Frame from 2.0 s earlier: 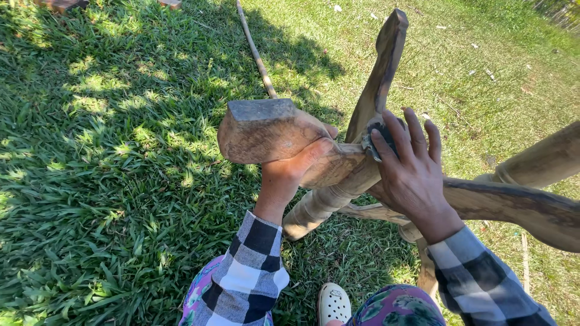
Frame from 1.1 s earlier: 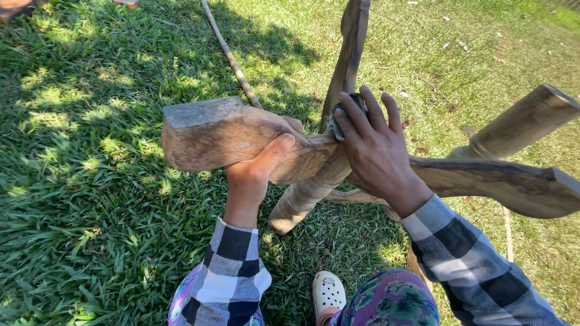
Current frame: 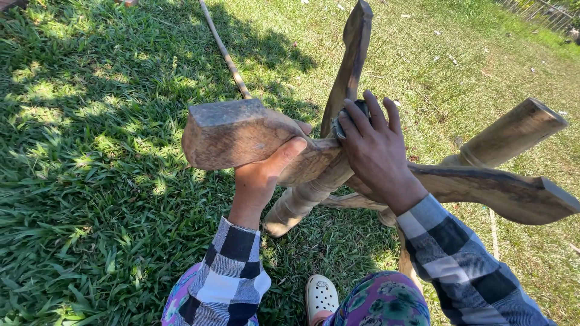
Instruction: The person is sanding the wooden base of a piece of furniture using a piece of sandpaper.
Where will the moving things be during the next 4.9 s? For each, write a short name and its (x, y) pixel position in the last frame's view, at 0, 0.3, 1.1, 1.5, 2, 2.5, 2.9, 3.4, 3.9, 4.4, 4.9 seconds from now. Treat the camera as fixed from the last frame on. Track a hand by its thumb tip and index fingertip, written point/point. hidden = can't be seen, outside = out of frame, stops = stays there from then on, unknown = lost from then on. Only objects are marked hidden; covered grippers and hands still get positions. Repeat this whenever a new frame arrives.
folded dark sandpaper: (350, 120) (357, 130) (355, 135) (348, 144) (342, 132) (347, 133) (363, 119) (371, 124) (369, 105) (364, 142) (364, 145)
three-legged wooden pedestal base: (333, 165) (338, 166) (342, 166) (334, 163) (355, 166) (349, 167) (364, 157) (344, 156) (342, 158) (338, 164) (344, 163)
left hand: (301, 143)/(297, 128) (305, 146)/(304, 132) (296, 141)/(293, 126) (293, 141)/(291, 127) (290, 138)/(288, 136) (279, 130)/(284, 135) (300, 135)/(290, 118) (303, 140)/(303, 131) (306, 141)/(300, 129) (315, 147)/(308, 129) (307, 148)/(306, 129)
right hand: (344, 141)/(343, 114) (355, 152)/(351, 123) (353, 153)/(347, 117) (351, 160)/(342, 121) (349, 135)/(352, 104) (349, 137)/(351, 106) (359, 124)/(360, 98) (366, 130)/(365, 104) (364, 112)/(358, 101) (368, 159)/(360, 129) (362, 164)/(355, 132)

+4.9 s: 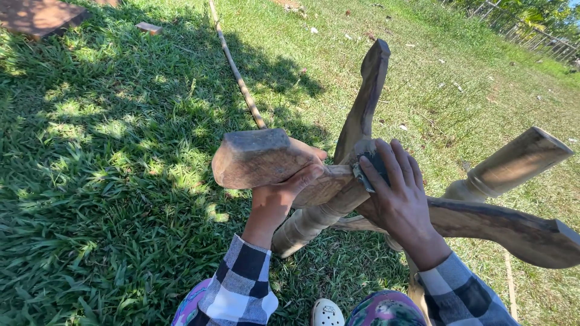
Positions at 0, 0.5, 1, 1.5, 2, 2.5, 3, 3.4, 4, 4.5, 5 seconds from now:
folded dark sandpaper: (371, 170) (370, 169) (376, 171) (393, 142) (381, 138) (366, 140) (365, 146) (368, 158) (374, 144) (363, 151) (370, 157)
three-legged wooden pedestal base: (352, 188) (353, 192) (358, 189) (359, 186) (363, 185) (363, 190) (364, 191) (362, 190) (363, 189) (359, 190) (356, 192)
right hand: (369, 189)/(363, 158) (366, 189)/(361, 159) (371, 184)/(367, 159) (390, 144)/(385, 125) (379, 144)/(374, 130) (366, 145)/(363, 129) (369, 152)/(360, 138) (373, 169)/(366, 145) (378, 152)/(372, 139) (364, 161)/(364, 139) (367, 176)/(360, 150)

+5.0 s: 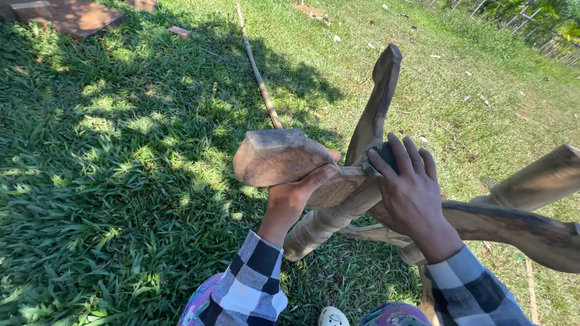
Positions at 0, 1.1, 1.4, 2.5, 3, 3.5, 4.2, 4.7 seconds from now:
folded dark sandpaper: (382, 159) (366, 161) (377, 169) (393, 176) (390, 181) (399, 161) (400, 158) (386, 161)
left hand: (332, 173)/(333, 158) (307, 171)/(312, 151) (326, 171)/(327, 157) (324, 168)/(325, 155) (320, 165)/(321, 151) (325, 170)/(327, 156) stops
right hand: (377, 178)/(372, 152) (367, 178)/(367, 151) (379, 187)/(372, 157) (389, 192)/(380, 164) (400, 192)/(388, 166) (402, 182)/(401, 151) (403, 169)/(406, 158) (388, 171)/(385, 148)

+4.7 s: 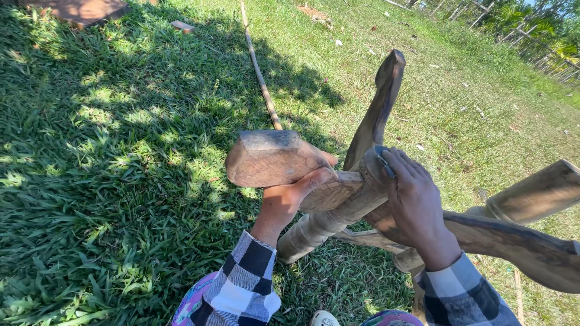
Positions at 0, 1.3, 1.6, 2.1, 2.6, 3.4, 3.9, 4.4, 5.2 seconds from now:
folded dark sandpaper: (385, 163) (345, 186) (347, 180) (360, 175) (357, 178) (355, 183) (335, 162) (321, 129) (349, 164)
three-legged wooden pedestal base: (366, 194) (360, 199) (364, 194) (383, 196) (380, 191) (380, 199) (377, 193) stops
left hand: (326, 173)/(328, 160) (329, 179)/(326, 160) (324, 173)/(315, 149) (386, 224)/(371, 183) (398, 190)/(361, 152) (342, 178)/(351, 155) (329, 162)/(328, 142) (313, 130)/(312, 125) (343, 167)/(336, 159)
right hand: (388, 173)/(385, 150) (345, 193)/(340, 168) (352, 193)/(345, 164) (351, 192)/(355, 159) (355, 204)/(354, 188) (374, 154)/(381, 136) (379, 147)/(383, 133) (380, 146)/(383, 134) (383, 148)/(387, 137)

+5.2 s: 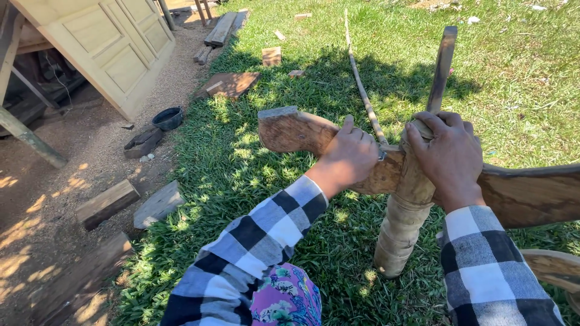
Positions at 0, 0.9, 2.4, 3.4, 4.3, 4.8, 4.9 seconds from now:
folded dark sandpaper: (378, 152) (330, 128) (355, 159) (337, 157) (320, 154) (337, 160) (323, 151)
three-legged wooden pedestal base: (414, 177) (419, 171) (412, 165) (406, 168) (401, 168) stops
left hand: (370, 155)/(364, 150) (319, 127)/(337, 104) (345, 167)/(346, 161) (332, 169)/(332, 158) (328, 167)/(325, 162) (332, 173)/(332, 164) (322, 166)/(322, 157)
right hand: (407, 130)/(419, 117) (415, 121)/(428, 113) (407, 118)/(423, 108) (405, 123)/(422, 115) (394, 124)/(410, 113) stops

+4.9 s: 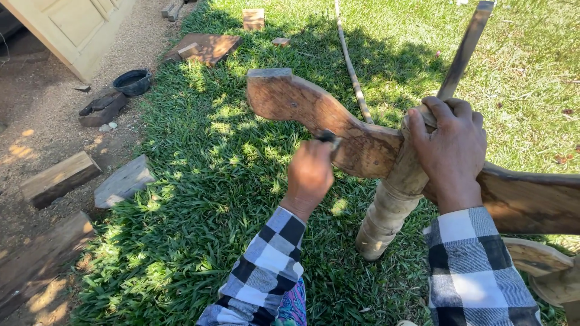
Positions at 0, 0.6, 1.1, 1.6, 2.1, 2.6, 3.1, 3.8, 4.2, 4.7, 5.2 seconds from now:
folded dark sandpaper: (327, 139) (332, 147) (312, 124) (304, 107) (384, 152) (352, 131) (302, 94) (269, 137) (281, 157) (316, 131) (325, 127)
three-legged wooden pedestal base: (411, 164) (414, 165) (414, 165) (417, 166) stops
left hand: (325, 157)/(327, 147) (329, 156)/(329, 150) (313, 138)/(312, 130) (303, 125)/(303, 123) (366, 166)/(376, 157) (345, 149)/(350, 140) (304, 111)/(307, 105) (265, 134)/(266, 122) (282, 152)/(282, 145) (317, 133)/(304, 131) (327, 127)/(313, 128)
right hand: (411, 115)/(427, 102) (413, 116)/(430, 105) (414, 116)/(430, 103) (416, 116)/(433, 103) (417, 112)/(431, 101) stops

